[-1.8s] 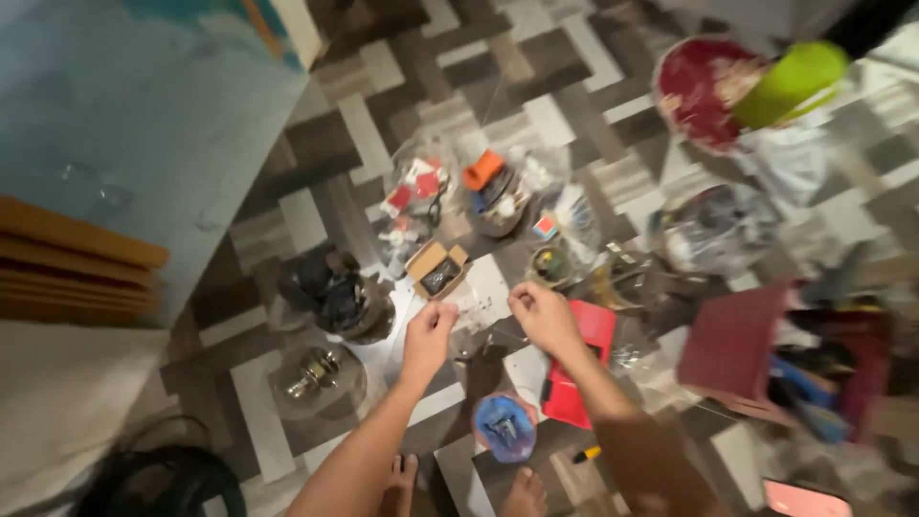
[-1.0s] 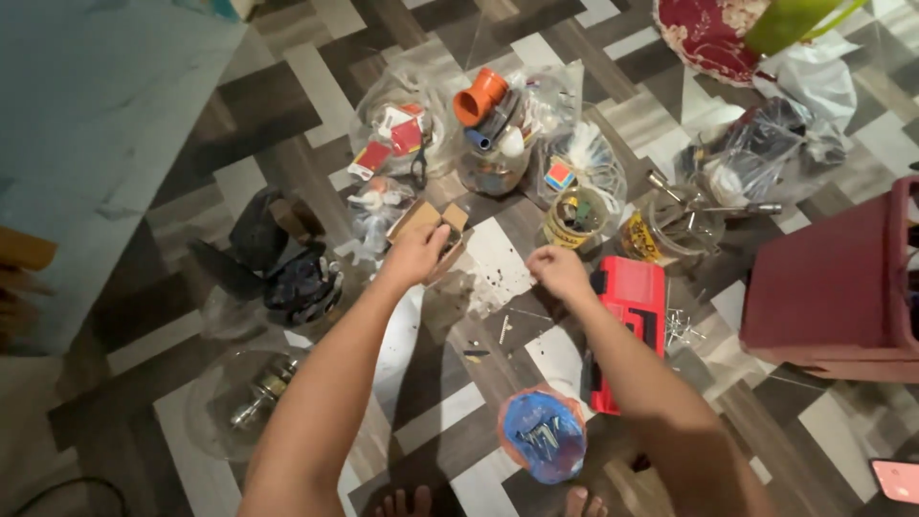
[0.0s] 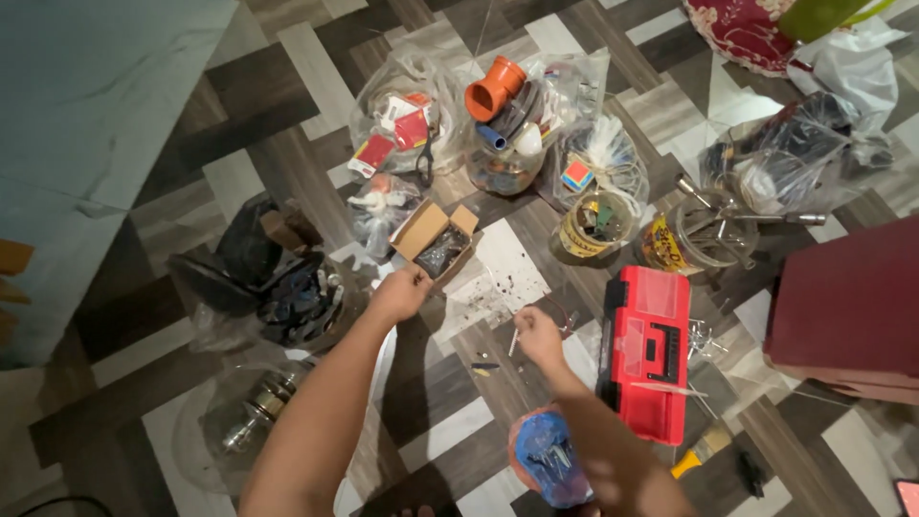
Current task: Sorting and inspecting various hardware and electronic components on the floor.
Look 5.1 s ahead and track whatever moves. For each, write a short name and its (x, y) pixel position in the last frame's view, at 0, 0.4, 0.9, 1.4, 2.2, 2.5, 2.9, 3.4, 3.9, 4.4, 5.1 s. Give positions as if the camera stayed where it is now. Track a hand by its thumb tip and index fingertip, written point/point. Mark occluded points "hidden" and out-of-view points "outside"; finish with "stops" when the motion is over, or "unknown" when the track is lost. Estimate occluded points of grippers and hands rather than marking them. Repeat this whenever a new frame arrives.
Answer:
left hand: (430, 281)/(425, 282) (452, 287)/(450, 279) (498, 298)/(496, 289) (491, 287)/(486, 286) (452, 299)/(441, 285) (437, 291)/(441, 287) (432, 285)/(434, 278) (428, 288)/(427, 275) (425, 285)/(425, 268) (428, 291)/(427, 283) (429, 297)/(423, 306)
right hand: (517, 316)/(517, 317) (509, 301)/(504, 306) (501, 301)/(495, 306) (495, 304)/(493, 300) (572, 295)/(569, 284) (573, 305)/(571, 295) (549, 325)/(549, 320) (543, 337)/(542, 334) (505, 347)/(504, 338) (494, 351)/(500, 349) (521, 328)/(522, 326)

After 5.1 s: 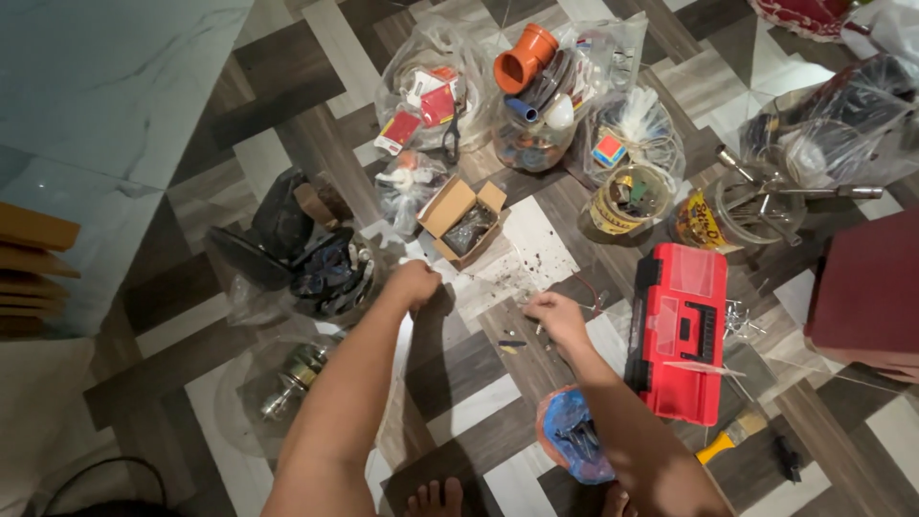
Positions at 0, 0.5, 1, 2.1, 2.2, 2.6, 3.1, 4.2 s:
clear plastic bag of nails: (256, 302) (256, 302) (256, 302) (256, 302) (256, 302) (277, 300) (329, 340) (393, 309)
clear jar stuffed with black parts: (335, 274) (335, 274) (333, 293) (312, 215) stops
left hand: (438, 276)/(432, 286) (449, 285)/(445, 296) (355, 293)/(339, 316) (296, 277)/(286, 265) (293, 285)/(280, 279) (302, 287)/(303, 282) (371, 277)/(387, 274) (396, 296)/(390, 283)
right hand: (526, 309)/(528, 307) (503, 300)/(502, 303) (463, 310)/(461, 315) (466, 304)/(465, 308) (462, 305)/(463, 309) (482, 295)/(480, 300) (490, 275)/(489, 279) (464, 298)/(458, 288)

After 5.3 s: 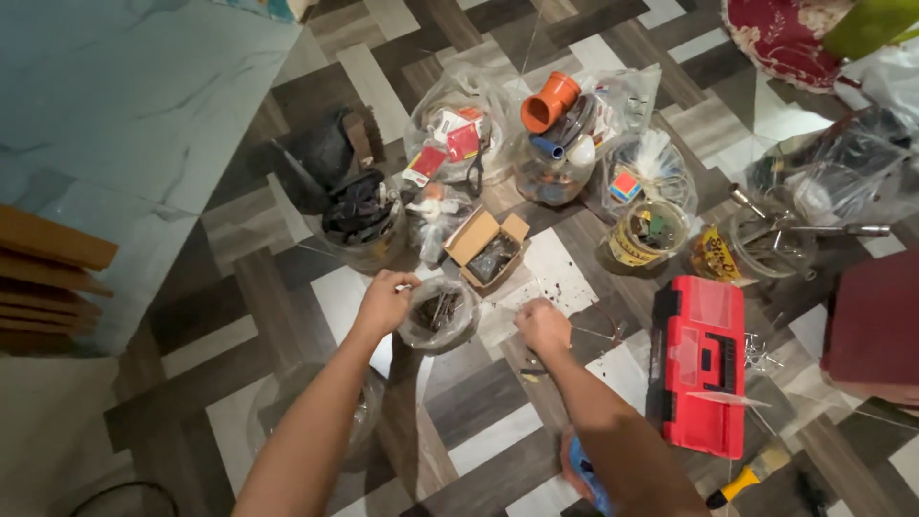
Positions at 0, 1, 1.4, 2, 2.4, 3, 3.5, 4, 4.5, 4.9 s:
clear plastic bag of nails: (438, 313) (425, 304) (428, 299) (423, 295) (430, 291) (425, 293) (428, 306) (430, 294) stops
left hand: (408, 290)/(418, 282) (383, 280)/(390, 270) (379, 282)/(389, 272) (400, 279)/(406, 277) (400, 282)/(402, 274) (409, 296)/(386, 268) (406, 302)/(400, 281) (394, 281)/(397, 281) (418, 284)/(419, 284) (394, 268)/(395, 260)
right hand: (521, 310)/(523, 312) (458, 281)/(456, 279) (555, 283)/(551, 278) (557, 347)/(558, 340) (546, 350)/(544, 337) (489, 304)/(499, 296) (449, 309)/(450, 303) (462, 287)/(470, 274) (463, 292)/(466, 269) (475, 278)/(479, 261)

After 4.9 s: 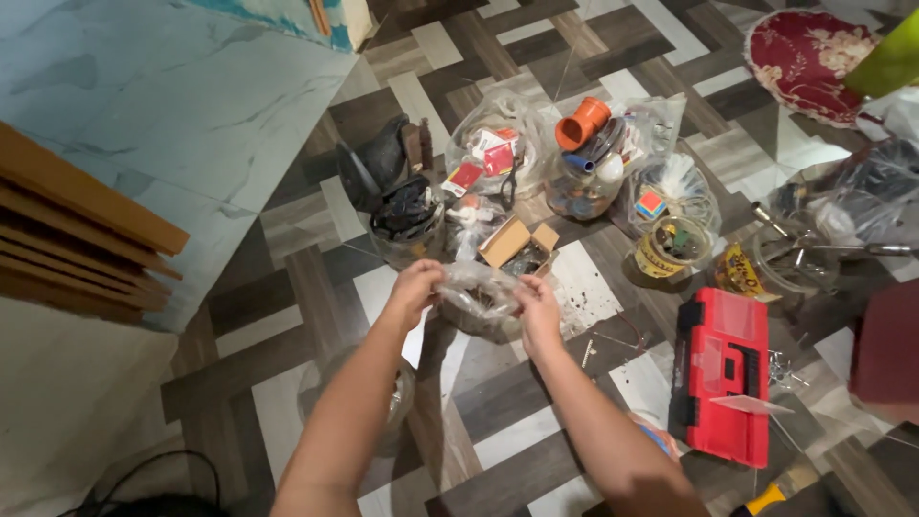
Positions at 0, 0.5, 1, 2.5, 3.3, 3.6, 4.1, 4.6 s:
clear plastic bag of nails: (478, 299) (477, 296) (477, 307) (514, 320) (511, 357) (516, 348) (515, 365) (494, 343)
left hand: (441, 275)/(443, 268) (464, 272)/(460, 267) (461, 344)/(456, 275) (516, 337)/(510, 312) (515, 349)/(516, 347) (504, 344)/(496, 351) (483, 342)/(482, 337) (483, 334)/(477, 329)
right hand: (517, 290)/(521, 275) (503, 287)/(511, 259) (499, 289)/(498, 283) (517, 301)/(516, 295) (593, 288)/(605, 278) (519, 316)/(519, 283) (501, 345)/(500, 349) (500, 320)/(492, 316)

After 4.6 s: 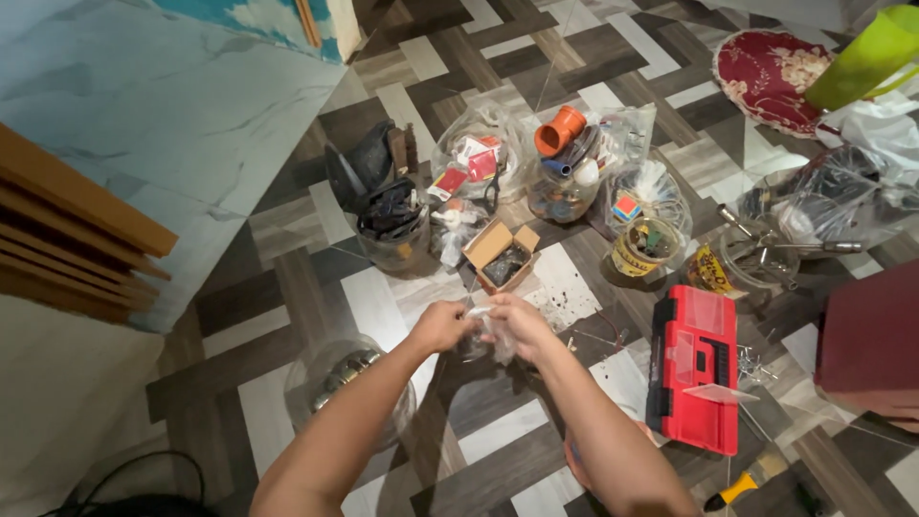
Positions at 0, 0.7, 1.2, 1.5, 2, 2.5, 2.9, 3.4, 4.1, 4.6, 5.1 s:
clear plastic bag of nails: (485, 333) (477, 324) (463, 328) (483, 342) (500, 353) (478, 323) (493, 329) (494, 337) (470, 296) (505, 303) (524, 317)
left hand: (474, 324)/(468, 320) (461, 306)/(459, 299) (448, 323)/(448, 308) (489, 325)/(480, 323) (503, 374)/(505, 352) (486, 334)/(485, 326) (503, 319)/(509, 316) (499, 317)/(516, 325) (490, 313)/(503, 320) (501, 318)/(516, 327) (518, 332)/(517, 315)
right hand: (490, 310)/(483, 306) (476, 318)/(471, 301) (486, 352)/(470, 338) (496, 330)/(487, 326) (520, 329)/(512, 324) (503, 333)/(515, 303) (509, 328)/(500, 327) (505, 330)/(497, 330) (489, 313)/(505, 279) (505, 296)/(500, 286) (519, 289)/(513, 300)

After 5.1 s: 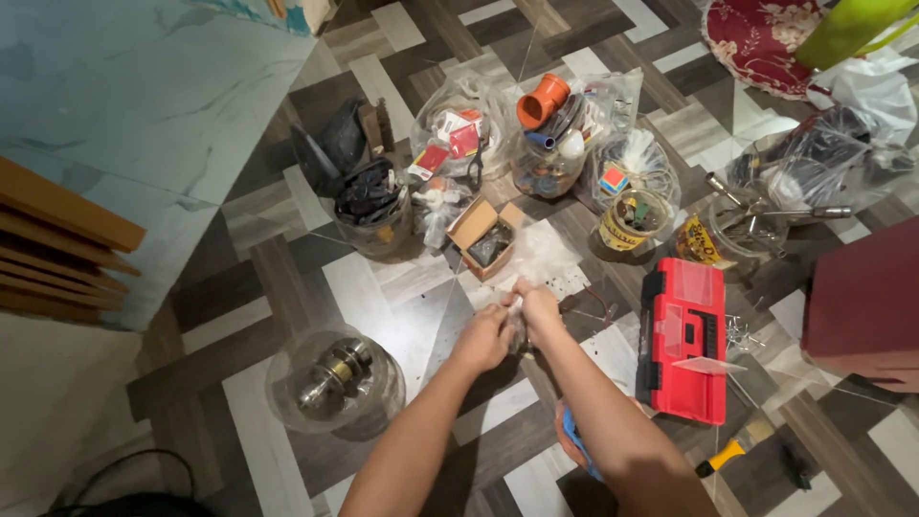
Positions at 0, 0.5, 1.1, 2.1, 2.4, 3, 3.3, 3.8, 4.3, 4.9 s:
clear plastic bag of nails: (518, 309) (506, 287) (536, 294) (520, 326) (518, 338) (497, 338) (506, 343) (505, 346) (508, 348) (500, 351)
left hand: (512, 325)/(511, 307) (520, 346)/(511, 329) (506, 334)/(496, 327) (500, 311)/(506, 319) (499, 317)/(497, 323) (491, 314)/(491, 321) (497, 338)/(504, 346) (496, 345)/(494, 334) (493, 346)/(504, 333) (491, 344)/(497, 326)
right hand: (513, 281)/(507, 292) (493, 285)/(507, 312) (520, 278)/(513, 296) (519, 325)/(517, 324) (524, 340)/(522, 335) (515, 348)/(517, 339) (517, 337)/(514, 331) (498, 329)/(499, 329) (508, 324)/(505, 325) (504, 334)/(504, 327)

